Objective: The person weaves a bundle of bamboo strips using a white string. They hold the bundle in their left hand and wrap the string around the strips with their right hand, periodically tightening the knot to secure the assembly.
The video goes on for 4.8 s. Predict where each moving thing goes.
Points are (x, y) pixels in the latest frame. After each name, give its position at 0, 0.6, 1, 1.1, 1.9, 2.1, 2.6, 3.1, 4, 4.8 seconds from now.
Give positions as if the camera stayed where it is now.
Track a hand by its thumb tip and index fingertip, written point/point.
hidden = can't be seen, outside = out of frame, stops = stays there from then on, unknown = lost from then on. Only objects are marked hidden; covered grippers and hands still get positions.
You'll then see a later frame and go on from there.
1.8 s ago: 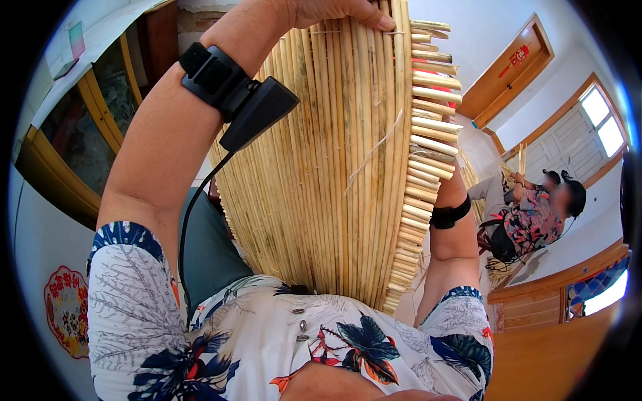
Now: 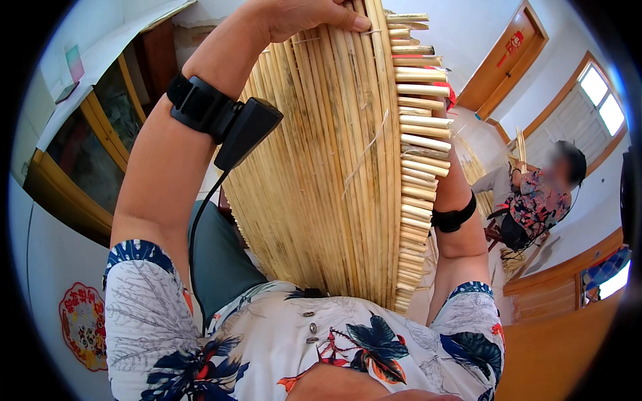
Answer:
woven bamboo strip panel: (336, 160) (323, 143) (303, 107) (287, 111) (300, 188) (305, 203) (311, 198) (305, 205) (321, 116) (317, 86)
white string with needle: (367, 148) (367, 148) (367, 148) (367, 148) (367, 148) (367, 148) (367, 148) (367, 148) (367, 148) (312, 67)
left hand: (363, 28)/(382, 19) outside outside outside (231, 223)/(228, 214) (243, 244)/(244, 238) (245, 240)/(247, 236) (234, 244)/(232, 244) (271, 130)/(268, 92) (258, 43)/(256, 32)

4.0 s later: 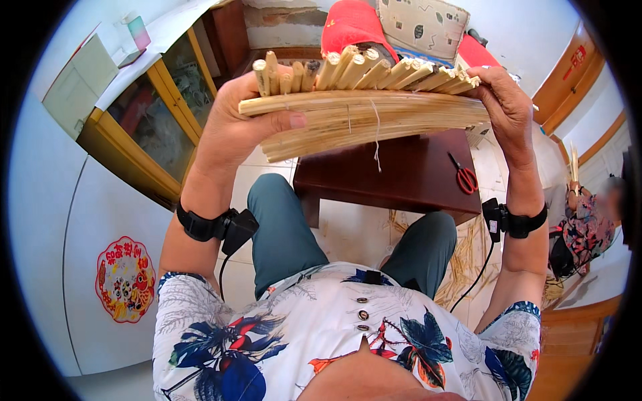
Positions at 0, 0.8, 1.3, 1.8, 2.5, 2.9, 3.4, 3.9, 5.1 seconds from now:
woven bamboo strip panel: (366, 108) (363, 72) (355, 67) (354, 68) (365, 79) (355, 83) (365, 84) (363, 86) (374, 84)
white string with needle: (377, 130) (342, 58) (328, 63) (305, 47) (400, 91) (398, 107) (406, 105) (339, 117) (343, 104)
left hand: (303, 123)/(301, 79) (289, 25)/(288, 14) (282, 38)/(280, 26) (276, 46)/(273, 33) (283, 40)/(279, 29) (282, 44)/(275, 36) (284, 46)/(277, 34) (288, 49)/(282, 34) (294, 49)/(291, 37)
right hand: (477, 86)/(472, 71) (335, 33)/(333, 20) (326, 40)/(321, 34) (310, 94)/(310, 84) (531, 161)/(527, 163) (515, 173)/(513, 175) (539, 188)/(538, 185) (395, 79)/(391, 75) (353, 58)/(348, 65)

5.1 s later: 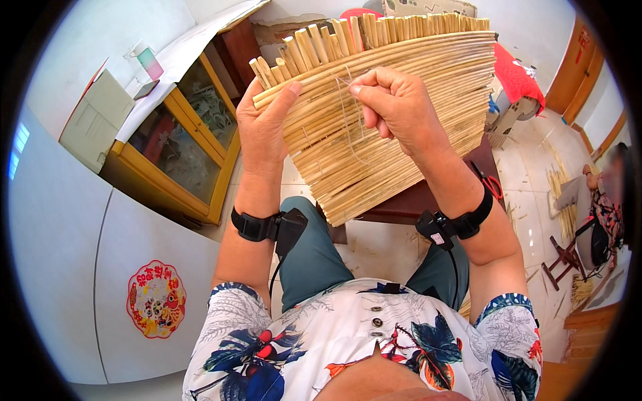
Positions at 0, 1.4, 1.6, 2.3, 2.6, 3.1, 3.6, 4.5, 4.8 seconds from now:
woven bamboo strip panel: (379, 110) (384, 119) (385, 119) (386, 119) (387, 119) (434, 153) (417, 229) (418, 241) (415, 245)
white string with needle: (350, 135) (354, 138) (354, 139) (355, 140) (358, 141) (396, 213) (433, 247) (412, 265) (409, 269)
right hand: (355, 86)/(351, 93) (371, 93)/(367, 100) (367, 93)/(362, 98) (367, 94)/(362, 99) (373, 101)/(369, 102) (432, 201)/(424, 200) (428, 274)/(421, 260) (407, 291)/(404, 272) (405, 291)/(402, 271)

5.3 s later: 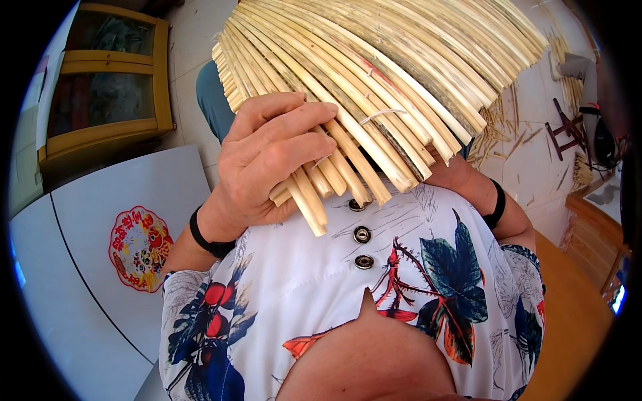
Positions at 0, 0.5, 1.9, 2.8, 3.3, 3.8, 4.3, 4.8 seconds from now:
woven bamboo strip panel: (373, 75) (376, 74) outside hidden hidden hidden hidden outside
white string with needle: (381, 114) (390, 113) (334, 3) hidden outside outside outside (394, 57)
left hand: (335, 174)/(331, 138) (351, 178)/(334, 138) outside unknown
right hand: (386, 146)/(372, 118) (386, 151)/(373, 124) outside outside unknown

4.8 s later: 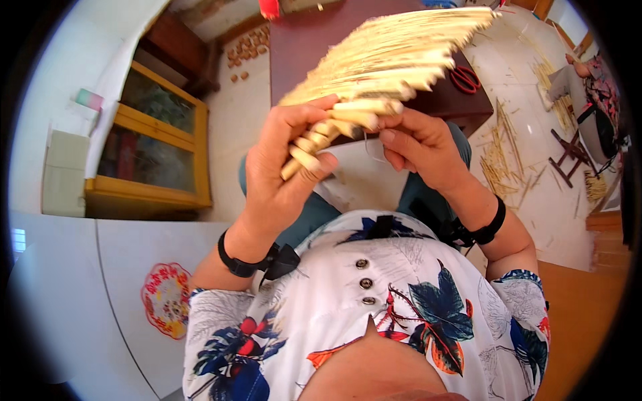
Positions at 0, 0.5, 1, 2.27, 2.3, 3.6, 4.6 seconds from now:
woven bamboo strip panel: (381, 62) (379, 115) (378, 120) (376, 136) (376, 136) (374, 129) (391, 96)
white string with needle: (367, 148) (389, 140) (396, 145) (407, 157) (407, 157) (410, 151) (397, 162)
left hand: (333, 152)/(318, 115) (369, 204)/(357, 160) (372, 213)/(358, 166) (379, 225)/(366, 179) (379, 225)/(367, 179) (378, 208)/(375, 173) (336, 161)/(330, 128)
right hand: (382, 134)/(367, 132) (404, 175)/(391, 166) (402, 180)/(389, 167) (397, 187)/(388, 164) (396, 187)/(388, 164) (398, 185)/(392, 150) (400, 196)/(399, 197)

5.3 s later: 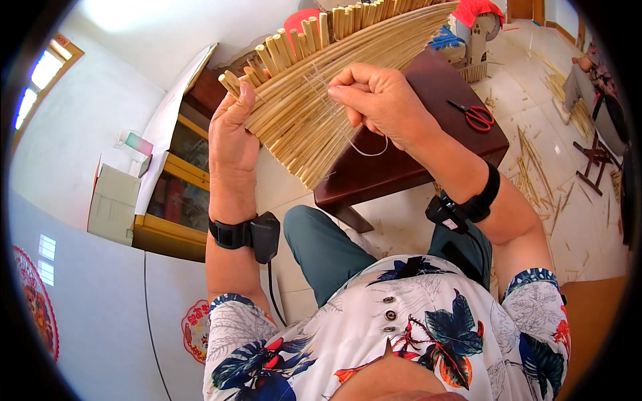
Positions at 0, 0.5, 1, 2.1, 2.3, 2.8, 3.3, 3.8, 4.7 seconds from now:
woven bamboo strip panel: (326, 80) (327, 78) (328, 77) (336, 76) (336, 76) (336, 76) (334, 76) (346, 80) (408, 168)
white string with needle: (351, 140) (350, 135) (351, 134) hidden hidden (361, 139) (360, 137) (367, 142) (423, 188)
left hand: (243, 80)/(262, 72) (245, 77)/(266, 68) (244, 78)/(265, 70) (258, 78)/(276, 73) (257, 79)/(276, 72) (256, 79)/(275, 71) (255, 79)/(274, 71) (272, 89)/(288, 79) (400, 252)/(394, 200)

